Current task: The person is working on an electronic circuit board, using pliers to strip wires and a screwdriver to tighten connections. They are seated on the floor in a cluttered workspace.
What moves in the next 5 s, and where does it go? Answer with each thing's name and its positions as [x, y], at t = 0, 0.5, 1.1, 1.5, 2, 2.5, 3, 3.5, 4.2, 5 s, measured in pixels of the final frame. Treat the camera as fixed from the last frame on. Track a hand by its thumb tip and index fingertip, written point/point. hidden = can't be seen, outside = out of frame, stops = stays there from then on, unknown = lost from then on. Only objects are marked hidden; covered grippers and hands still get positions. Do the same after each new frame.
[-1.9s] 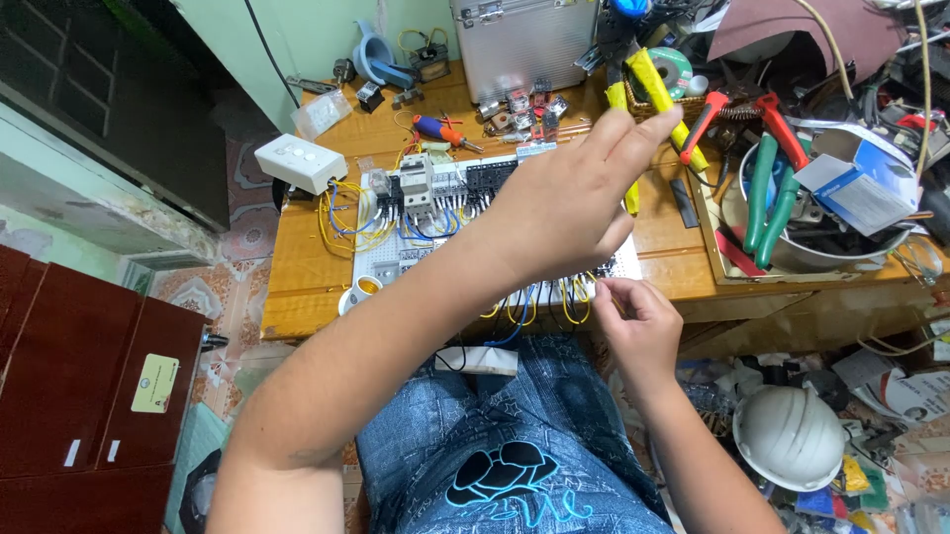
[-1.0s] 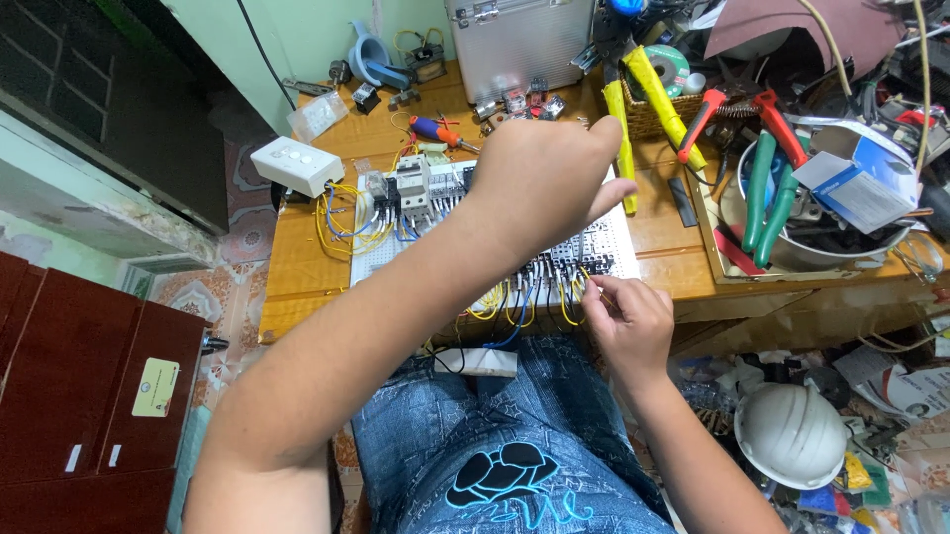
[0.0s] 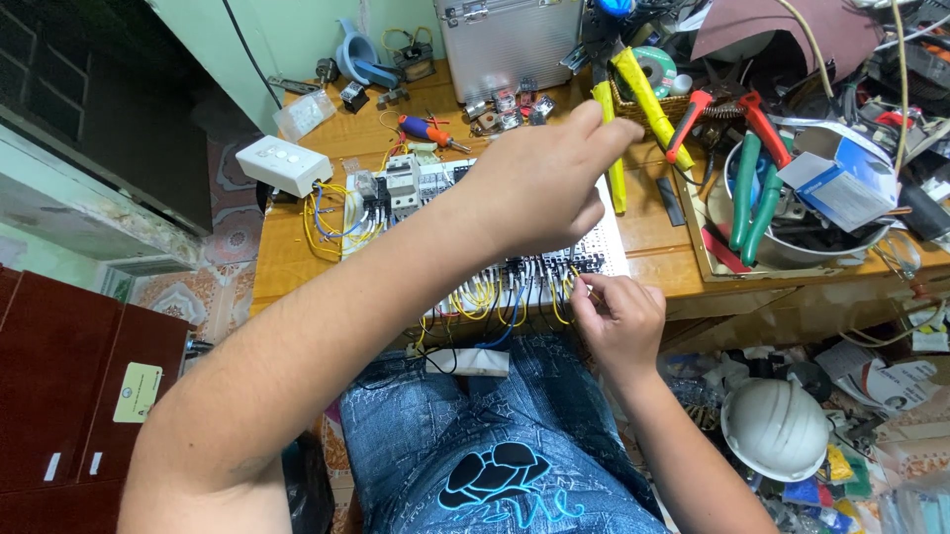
left hand: [588, 194]/[629, 131] [597, 183]/[625, 144] [589, 175]/[581, 152] [584, 174]/[581, 155] [601, 189]/[590, 177] [600, 193]/[610, 183] [575, 212]/[656, 174] [589, 223]/[621, 215] [585, 199]/[605, 188] [597, 214]/[625, 207]

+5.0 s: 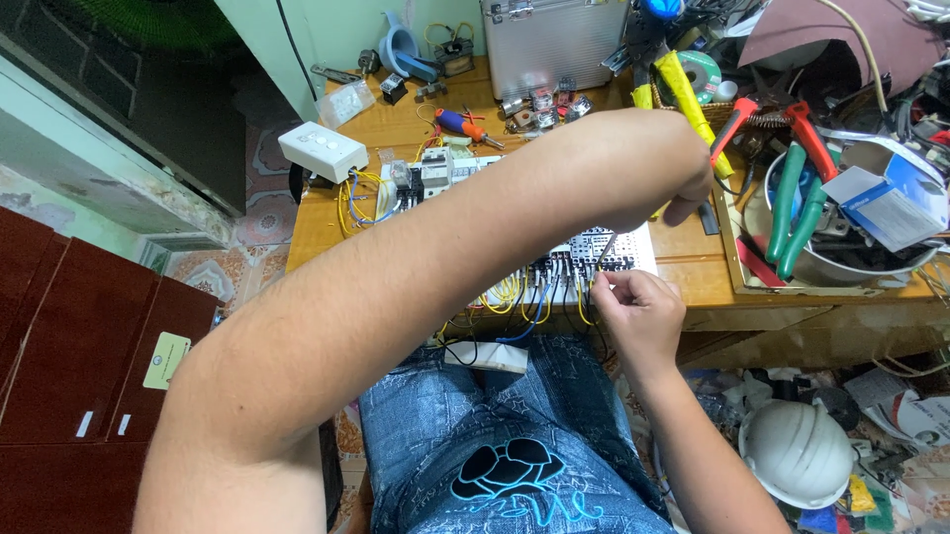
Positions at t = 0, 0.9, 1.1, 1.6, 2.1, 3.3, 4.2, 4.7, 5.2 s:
screwdriver with orange and blue handle: [613, 239] [605, 241] [607, 239] [607, 240] hidden [628, 202] [638, 221] [644, 227] hidden
left hand: [635, 215]/[664, 210] [643, 205]/[676, 201] [642, 208]/[658, 216] [622, 194]/[626, 197] [640, 211]/[634, 229] [633, 219]/[660, 160] [644, 240]/[670, 210] [651, 233]/[687, 176] [661, 212]/[715, 147]
right hand: [598, 279]/[598, 280] [599, 278]/[600, 280] [598, 276]/[600, 280] [599, 286]/[602, 284] [615, 304]/[618, 299] [620, 297]/[625, 290] [628, 282]/[626, 273] [628, 259]/[649, 249] [618, 272]/[627, 263]

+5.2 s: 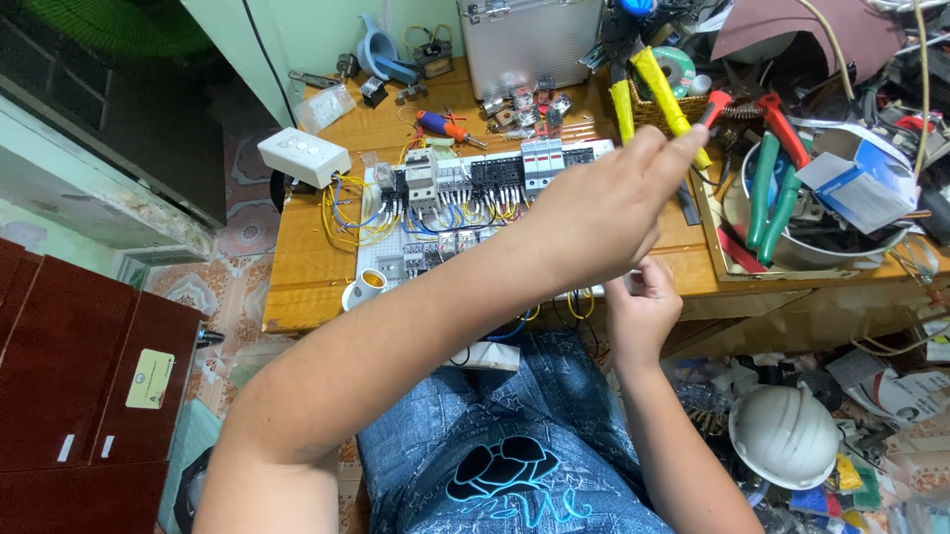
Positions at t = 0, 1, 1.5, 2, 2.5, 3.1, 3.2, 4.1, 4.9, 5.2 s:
left hand: [645, 201]/[694, 135] [645, 209]/[701, 145] [648, 187]/[689, 139] [648, 178]/[666, 149] [653, 185]/[681, 150] [652, 208]/[689, 135] [657, 194]/[694, 134] [668, 181]/[712, 140] [663, 208]/[712, 137] [671, 195]/[686, 130]
right hand: [605, 264]/[614, 256] [594, 287]/[604, 314] [594, 279]/[606, 304] [595, 280]/[601, 295] [593, 290]/[597, 301] [604, 285]/[621, 307] [604, 286]/[620, 307] [603, 287]/[602, 301] stops

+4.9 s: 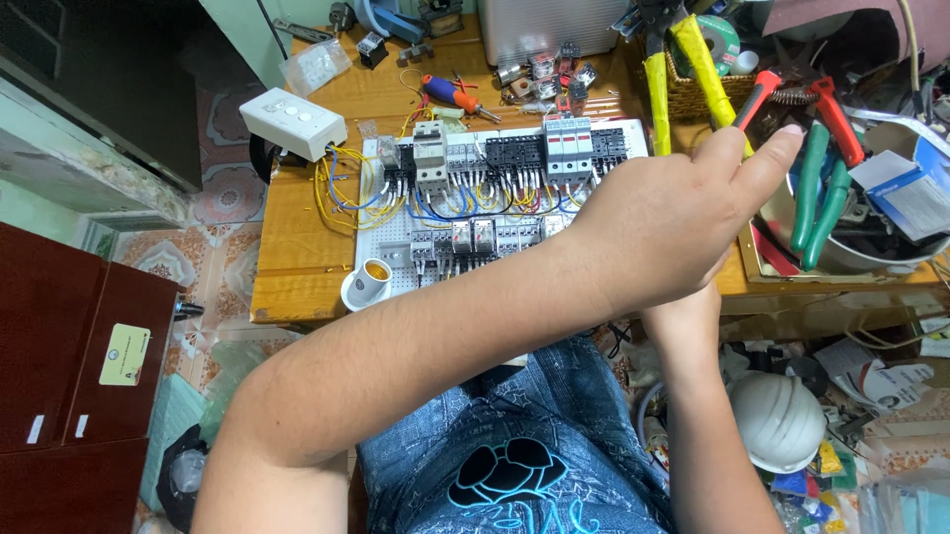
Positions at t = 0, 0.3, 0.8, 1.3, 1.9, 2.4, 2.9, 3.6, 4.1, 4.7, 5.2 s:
left hand: [718, 209]/[795, 132] [732, 196]/[764, 122] [708, 229]/[760, 123] [690, 239]/[775, 136] [687, 244]/[764, 153] [681, 236]/[757, 147] [707, 176]/[732, 149] [688, 203]/[760, 142] [681, 217]/[759, 119] [689, 183]/[711, 155] [673, 204]/[752, 135]
right hand: [625, 276]/[632, 294] [624, 283]/[635, 301] [626, 299]/[631, 321] [615, 306]/[621, 324] [617, 301]/[629, 324] [630, 302]/[634, 329] [625, 295]/[620, 281] [624, 308]/[629, 301] [624, 300]/[629, 297] stops

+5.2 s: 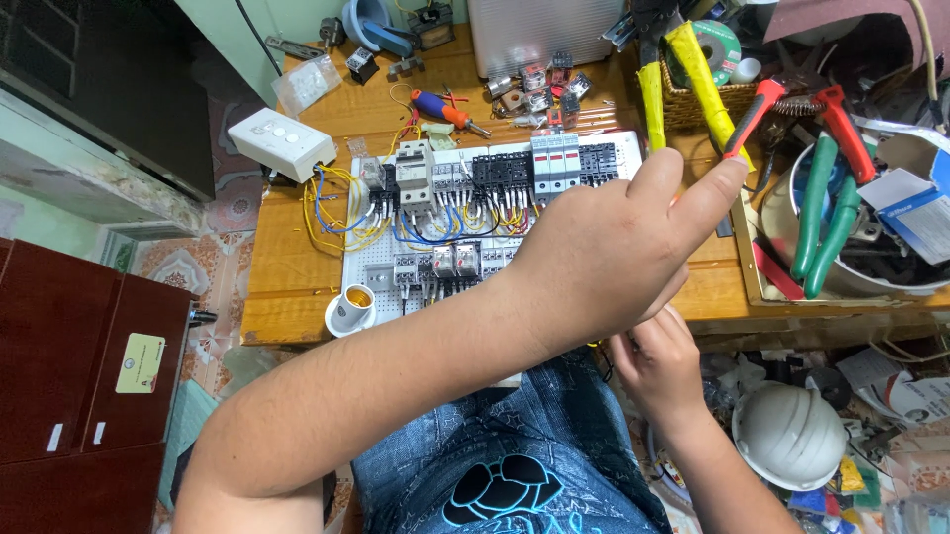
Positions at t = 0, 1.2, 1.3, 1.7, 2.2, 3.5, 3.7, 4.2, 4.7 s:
screwdriver with orange and blue handle: hidden hidden hidden hidden hidden [633, 296] [631, 289] [685, 244] [734, 243]
left hand: [653, 237]/[732, 168] [700, 223]/[714, 174] [697, 234]/[718, 170] [705, 247]/[707, 165] [699, 224]/[698, 194] [684, 269]/[731, 234] [690, 253]/[723, 224] [682, 279]/[726, 232] [785, 218]/[803, 141]
right hand: [616, 323]/[615, 326] [616, 311]/[615, 310] [614, 313]/[615, 315] [615, 312]/[620, 325] [615, 313]/[616, 328] [615, 315]/[618, 328] [612, 314]/[615, 328] [612, 316]/[615, 312] [608, 316]/[601, 308]

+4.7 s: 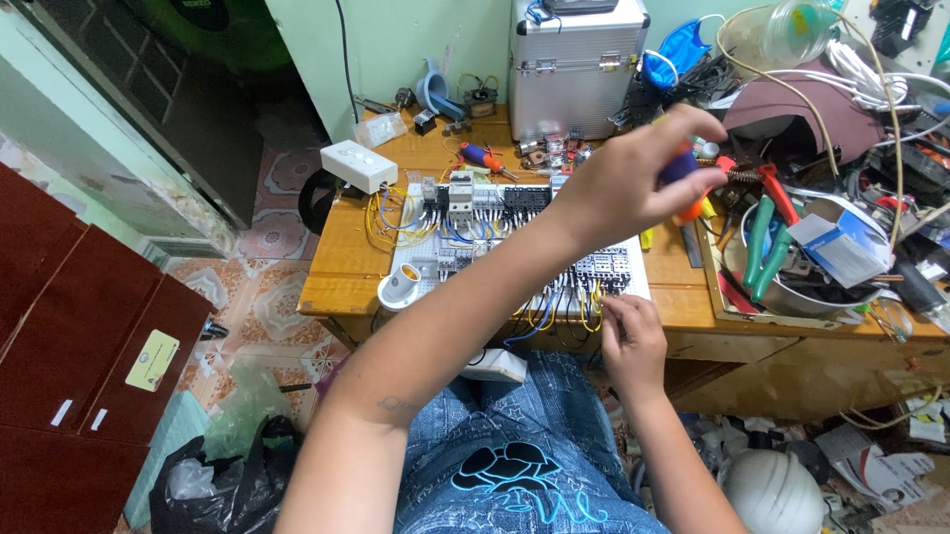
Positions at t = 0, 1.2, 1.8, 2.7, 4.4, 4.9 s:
screwdriver with orange and blue handle: [684, 200] [361, 318] [346, 309] [338, 278] [337, 296] [330, 289]
white lamp socket: [399, 286] [399, 286] [382, 293] [378, 271] [364, 267] [358, 266]
left hand: [710, 182]/[716, 141] [382, 318]/[373, 316] [373, 302]/[359, 311] [365, 270]/[354, 274] [369, 296]/[352, 295] [366, 290]/[343, 288]
right hand: [605, 309]/[600, 300] [619, 300]/[632, 279] [611, 308]/[612, 289] [407, 310]/[387, 275] [491, 301]/[488, 263] unknown

